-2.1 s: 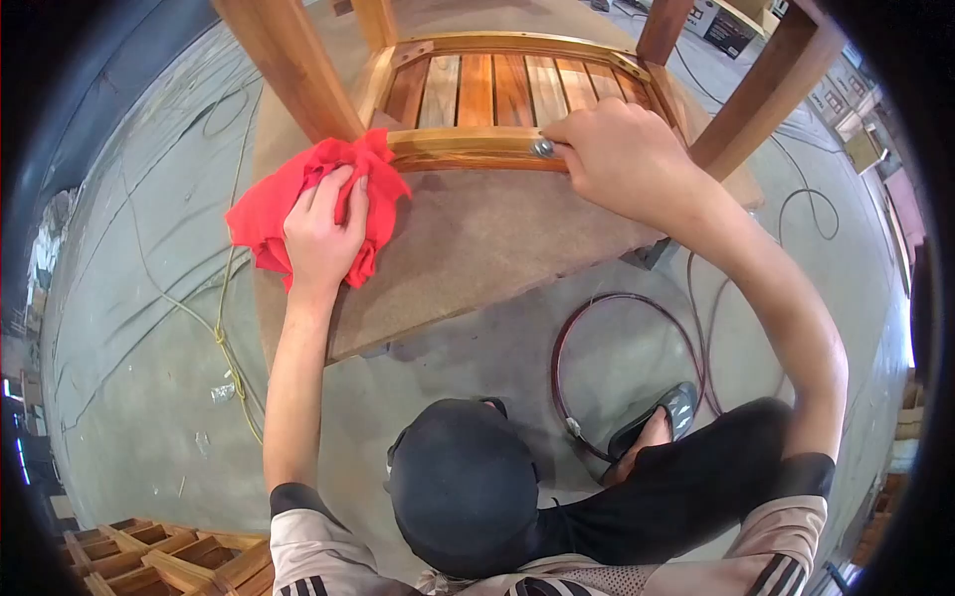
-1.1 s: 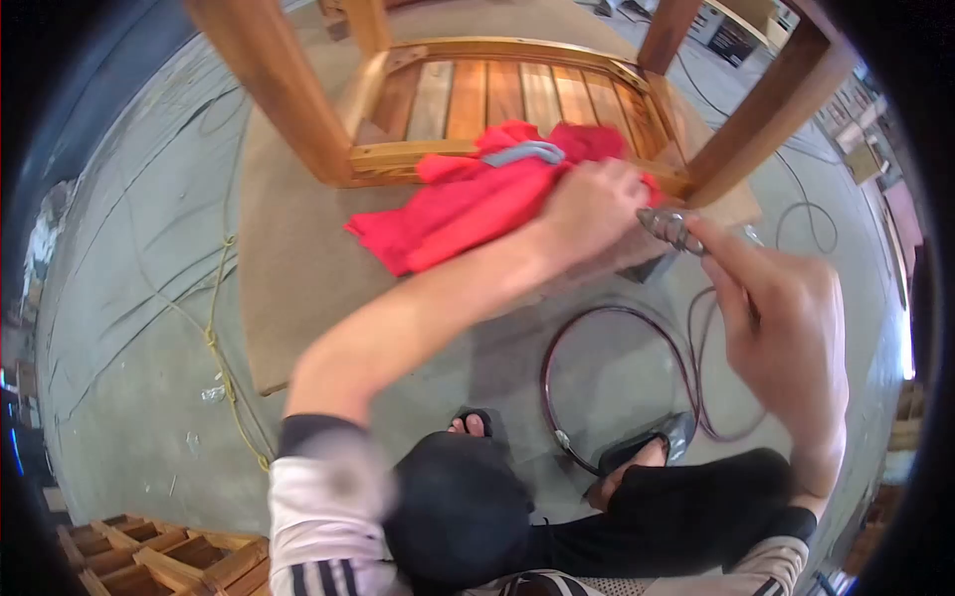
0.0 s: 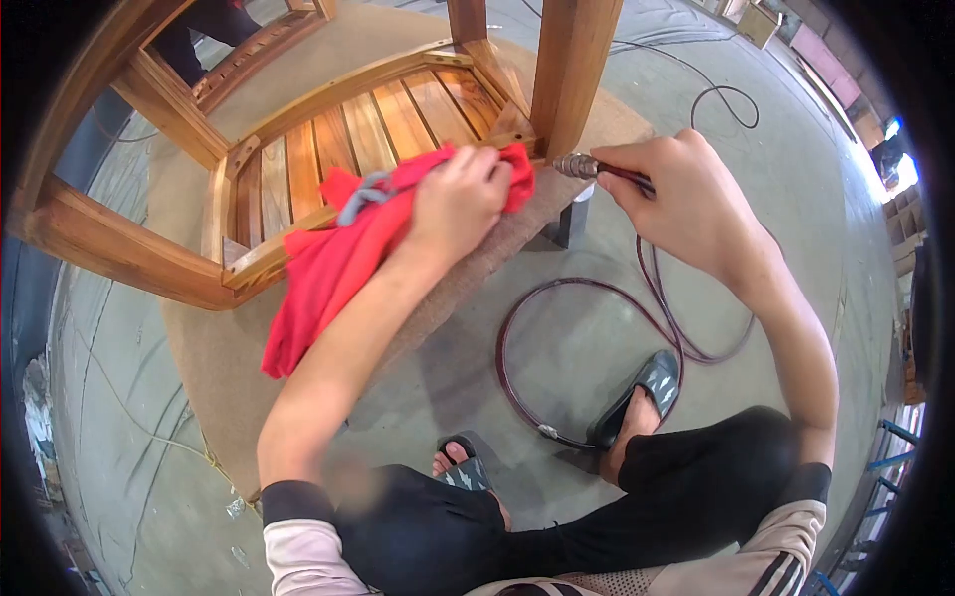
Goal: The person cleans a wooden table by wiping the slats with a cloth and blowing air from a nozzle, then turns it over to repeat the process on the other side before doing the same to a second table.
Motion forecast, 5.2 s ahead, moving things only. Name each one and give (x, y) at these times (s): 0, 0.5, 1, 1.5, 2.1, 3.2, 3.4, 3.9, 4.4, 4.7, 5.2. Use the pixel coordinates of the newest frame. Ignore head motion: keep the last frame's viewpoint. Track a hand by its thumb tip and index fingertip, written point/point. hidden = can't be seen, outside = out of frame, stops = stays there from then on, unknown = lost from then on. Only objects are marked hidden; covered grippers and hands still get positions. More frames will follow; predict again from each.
red cloth: (366, 238) (398, 232) (257, 278) (223, 303) (230, 305) (250, 315) (250, 312) (268, 253) (338, 125) (341, 143) (267, 208)
metal air nozzle on dark red hose: (579, 167) (574, 164) (496, 142) (384, 108) (322, 97) (368, 64) (376, 58) (382, 26) outside outside (423, 38)
left hand: (497, 183)/(499, 176) (543, 160)/(529, 157) (363, 222)/(340, 196) (282, 213)/(268, 219) (276, 230)/(268, 225) (302, 224)/(289, 229) (303, 226)/(288, 231) (258, 171)/(251, 186) (405, 83)/(403, 74) (373, 81)/(371, 76) (247, 155)/(248, 159)
right hand: (622, 175)/(613, 171) (622, 185)/(604, 162) (547, 153)/(531, 135) (338, 74)/(345, 61) (317, 82)/(330, 63) (346, 46)/(360, 45) (372, 45)/(394, 37) (406, 18)/(425, 18) outside outside (484, 27)/(492, 23)

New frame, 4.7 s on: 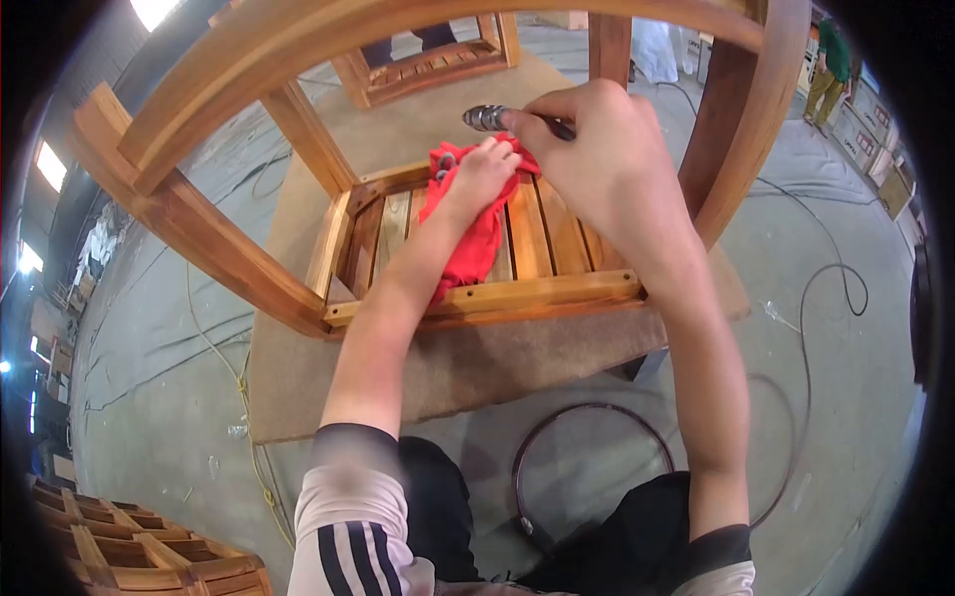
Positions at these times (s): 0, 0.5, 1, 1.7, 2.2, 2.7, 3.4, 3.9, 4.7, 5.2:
red cloth: (463, 216) (384, 235) (360, 226) (371, 219) (441, 188) (373, 161) (544, 134) (446, 153) (414, 155) (447, 158)
metal air nozzle on dark red hose: (486, 118) (465, 290) (360, 455) (476, 399) (553, 355) (575, 346) (559, 382) (568, 261) (542, 138) (458, 142)
left hand: (510, 170)/(510, 164) (383, 182)/(384, 185) (388, 194)/(390, 188) (383, 190)/(376, 183) (537, 170)/(541, 166) (413, 157)/(407, 162) (538, 177)/(542, 175) (442, 185)/(440, 184) (421, 174)/(422, 178) (456, 181)/(450, 162)
right hand: (527, 121)/(533, 116) (516, 294)/(536, 278) (455, 446)/(457, 427) (514, 422)/(500, 398) (580, 405)/(572, 367) (603, 404)/(607, 363) (588, 442)/(597, 401) (598, 257)/(610, 255) (542, 136)/(562, 129) (352, 165)/(363, 149)

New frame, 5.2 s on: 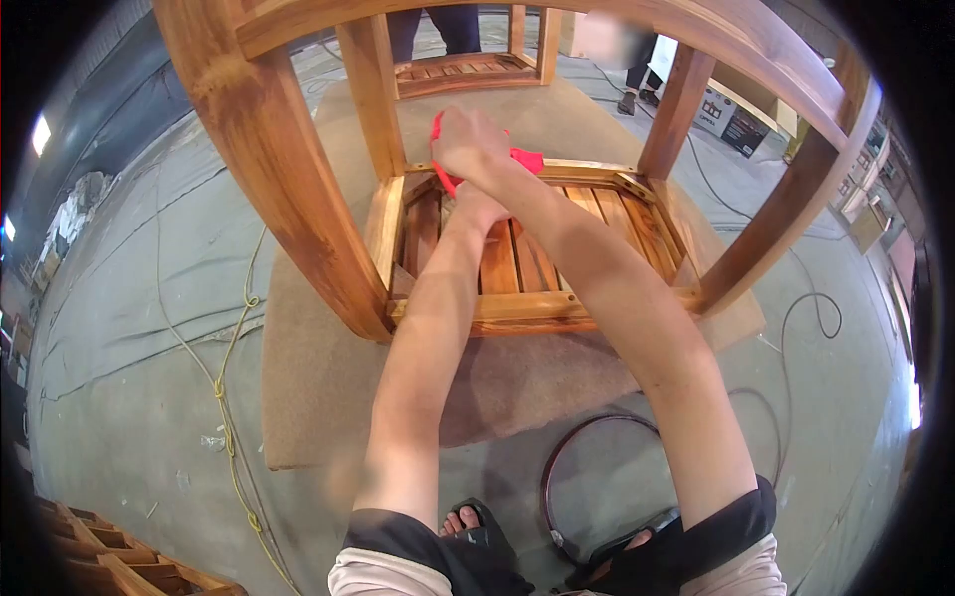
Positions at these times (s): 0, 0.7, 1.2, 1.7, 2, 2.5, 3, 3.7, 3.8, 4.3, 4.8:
red cloth: (515, 161) (424, 163) (465, 150) (451, 146) (425, 172) (375, 244) (535, 261) (451, 246) (416, 221) (418, 289) (367, 213)
metal air nozzle on dark red hose: (552, 146) (419, 136) (598, 109) (689, 181) (752, 209) (784, 230) (796, 201) (691, 206) (687, 204) (715, 229) (744, 225)
left hand: (522, 185)/(515, 165) (474, 138)/(469, 142) (440, 170)/(423, 168) (436, 180)/(416, 176) (428, 220)/(404, 205) (445, 215)/(418, 206) (614, 238)/(594, 230) (513, 242)/(495, 227) (445, 214)/(427, 203) (443, 260)/(410, 260) (443, 186)/(399, 174)
right hand: (438, 143)/(447, 130) (437, 129)/(446, 127) (648, 115)/(643, 101) (725, 179)/(714, 170) (791, 215)/(771, 204) (812, 234)/(788, 219) (810, 193)/(800, 213) (723, 221)/(711, 207) (718, 214)/(706, 199) (731, 231)/(722, 216) (778, 228)/(767, 215)

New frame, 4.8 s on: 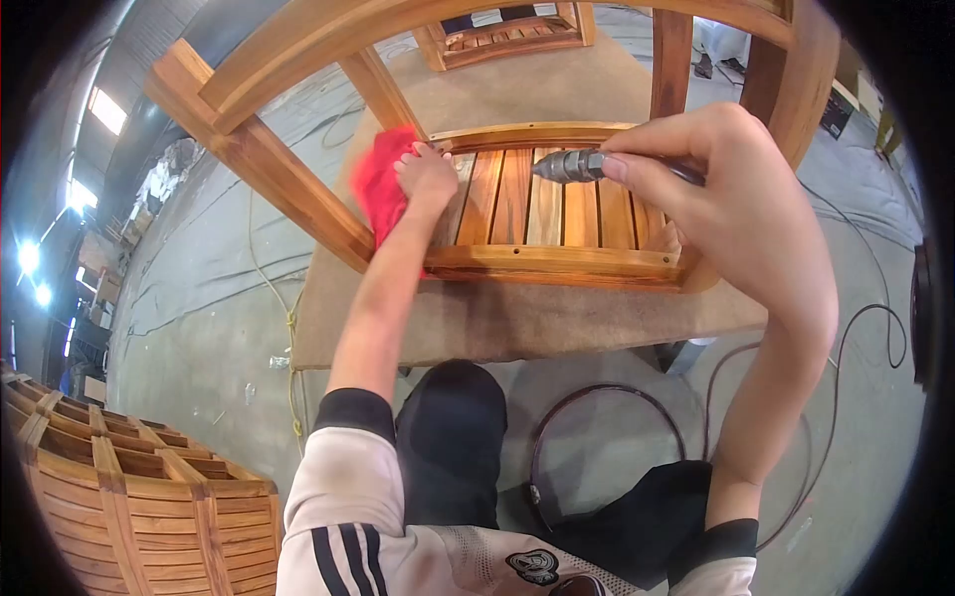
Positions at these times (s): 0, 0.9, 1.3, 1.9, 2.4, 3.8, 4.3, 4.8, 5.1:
red cloth: (385, 179) (632, 148) (518, 195) (512, 147) (535, 197) (455, 284) (468, 276) (619, 235) (543, 234)
metal air nozzle on dark red hose: (570, 165) (549, 174) (567, 204) (569, 171) (662, 269) (420, 248) (653, 246) (636, 179) (602, 183)
left hand: (448, 153)/(412, 145) (677, 188)/(674, 183) (524, 207)/(519, 213) (574, 154)/(557, 165) (544, 221)/(523, 223) (486, 327)/(476, 315) (494, 299)/(500, 294) (665, 288)/(660, 241) (540, 284)/(554, 241)
right hand: (626, 162)/(638, 150) (612, 165)/(614, 153) (613, 189)/(610, 175) (634, 165)/(639, 160) (681, 237)/(695, 222) (435, 229)/(452, 218) (686, 225)/(691, 212) (674, 167)/(687, 167) (627, 177)/(628, 169)

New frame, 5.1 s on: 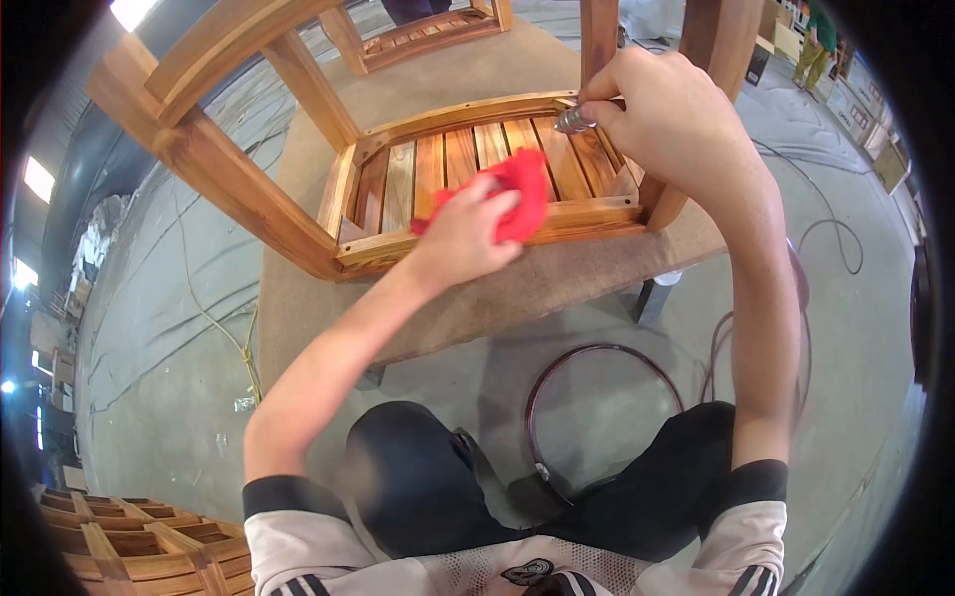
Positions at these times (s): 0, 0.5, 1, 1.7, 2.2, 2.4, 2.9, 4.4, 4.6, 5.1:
red cloth: (507, 194) (293, 290) (299, 257) (296, 313) stops
metal air nozzle on dark red hose: (575, 119) (583, 109) (612, 72) (519, 179) (510, 229) (525, 195) (540, 176) (545, 174) (562, 122) (571, 103)
slatted wooden table: (477, 167) (477, 167) (502, 168) (497, 188) stops
left hand: (513, 244)/(519, 200) (277, 321)/(258, 299) (294, 270)/(292, 239) (277, 308)/(278, 303) stops
right hand: (599, 109)/(595, 105) (627, 123)/(610, 103) (635, 75)/(632, 67) (517, 143)/(533, 131) (508, 199)/(516, 191) (520, 174)/(525, 164) (539, 156)/(546, 139) (545, 147)/(558, 131) (560, 105)/(566, 88) (565, 80)/(568, 69)

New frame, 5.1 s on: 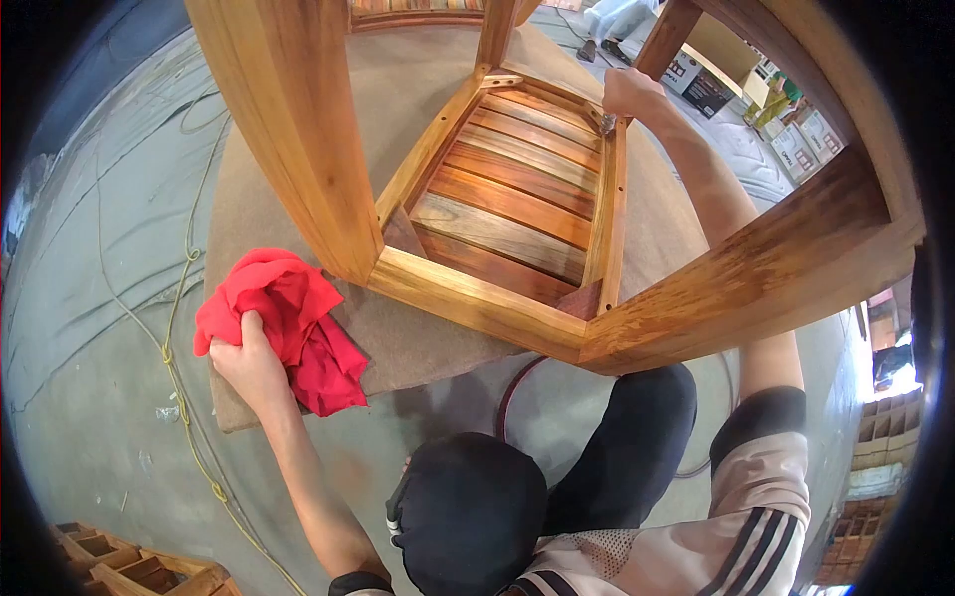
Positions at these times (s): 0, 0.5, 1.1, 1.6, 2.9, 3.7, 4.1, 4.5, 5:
red cloth: (281, 323) (347, 300) (585, 127) (593, 184) (530, 99) (532, 144) (528, 144) (536, 144) (537, 142)
metal air nozzle on dark red hose: (609, 124) (644, 149) (741, 285) (738, 251) (697, 272) (586, 106) (569, 104) stops
left hand: (247, 312)/(242, 300) (434, 333)/(365, 274) (608, 154)/(601, 140) (606, 207)/(587, 199) (545, 109)/(535, 102) (566, 182)/(521, 138) (560, 178)/(510, 129) (557, 180)/(524, 138) (551, 176)/(528, 138)
right hand: (614, 102)/(615, 91) (667, 151)/(676, 136) (749, 310)/(747, 310) (745, 270)/(744, 279) (706, 310)/(702, 292) (595, 116)/(590, 116) (577, 109)/(576, 108) stops

